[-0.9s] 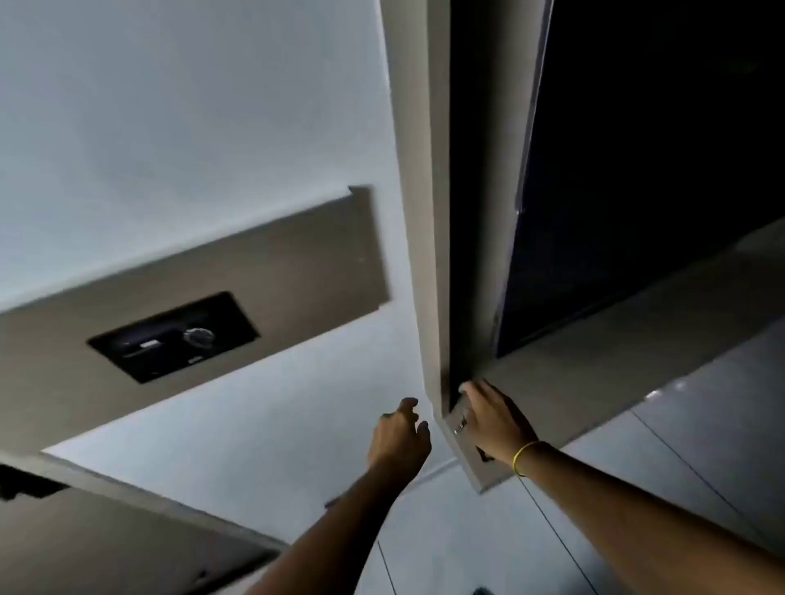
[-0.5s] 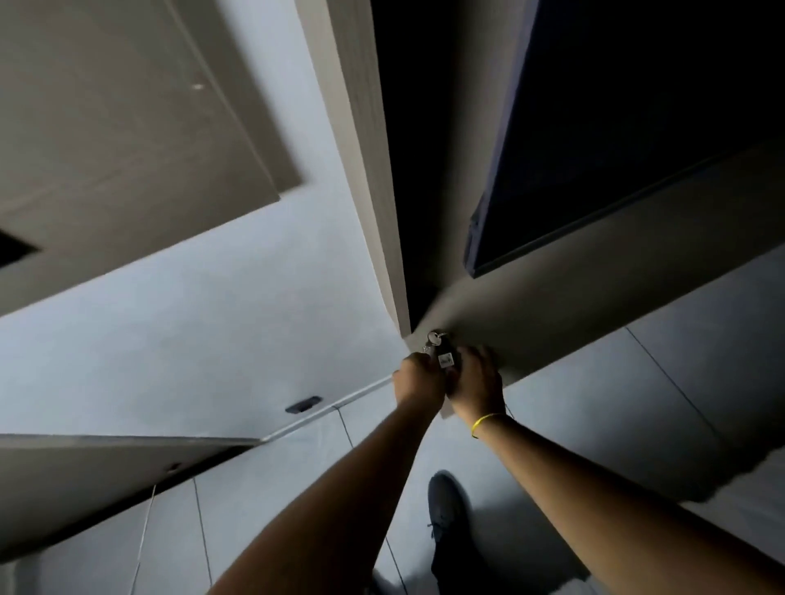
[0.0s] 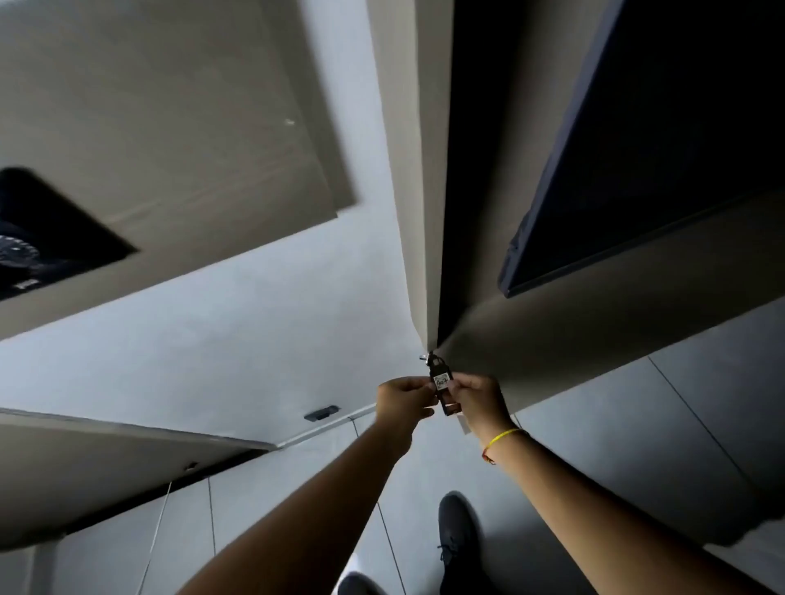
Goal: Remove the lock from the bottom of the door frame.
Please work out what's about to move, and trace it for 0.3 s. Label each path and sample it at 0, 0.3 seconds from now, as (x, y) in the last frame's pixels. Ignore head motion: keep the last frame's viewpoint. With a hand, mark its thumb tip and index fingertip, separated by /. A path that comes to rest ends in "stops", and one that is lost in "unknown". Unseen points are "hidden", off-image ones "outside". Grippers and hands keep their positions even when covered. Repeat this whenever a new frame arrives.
black key fob with white label and keys: (442, 382) (303, 364)
left hand: (430, 395)/(437, 392) (297, 368)/(306, 366)
right hand: (452, 389)/(433, 390) (328, 370)/(309, 368)

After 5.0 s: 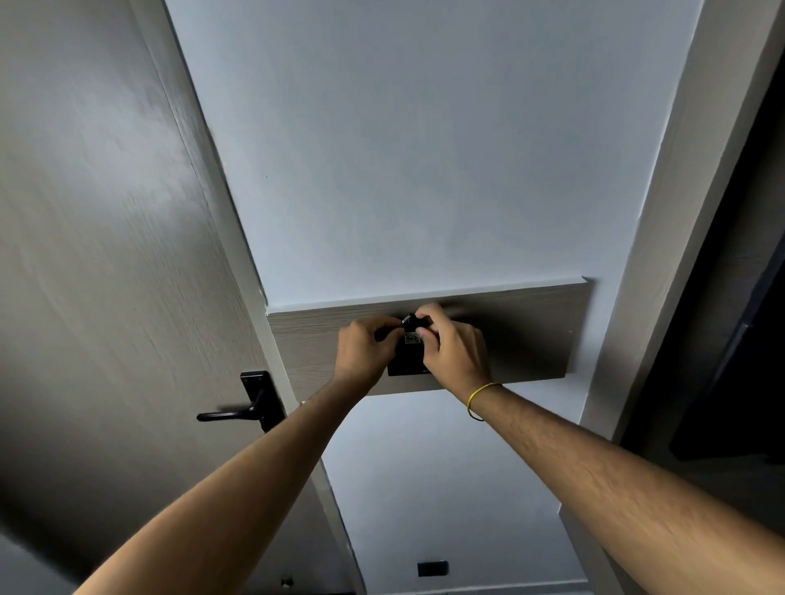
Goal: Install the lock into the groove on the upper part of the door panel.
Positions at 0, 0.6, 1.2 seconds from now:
left hand: (399, 331)/(404, 327) (391, 341)/(393, 345) (385, 341)/(394, 342)
right hand: (423, 331)/(423, 319) (430, 343)/(424, 328) (436, 336)/(435, 339)

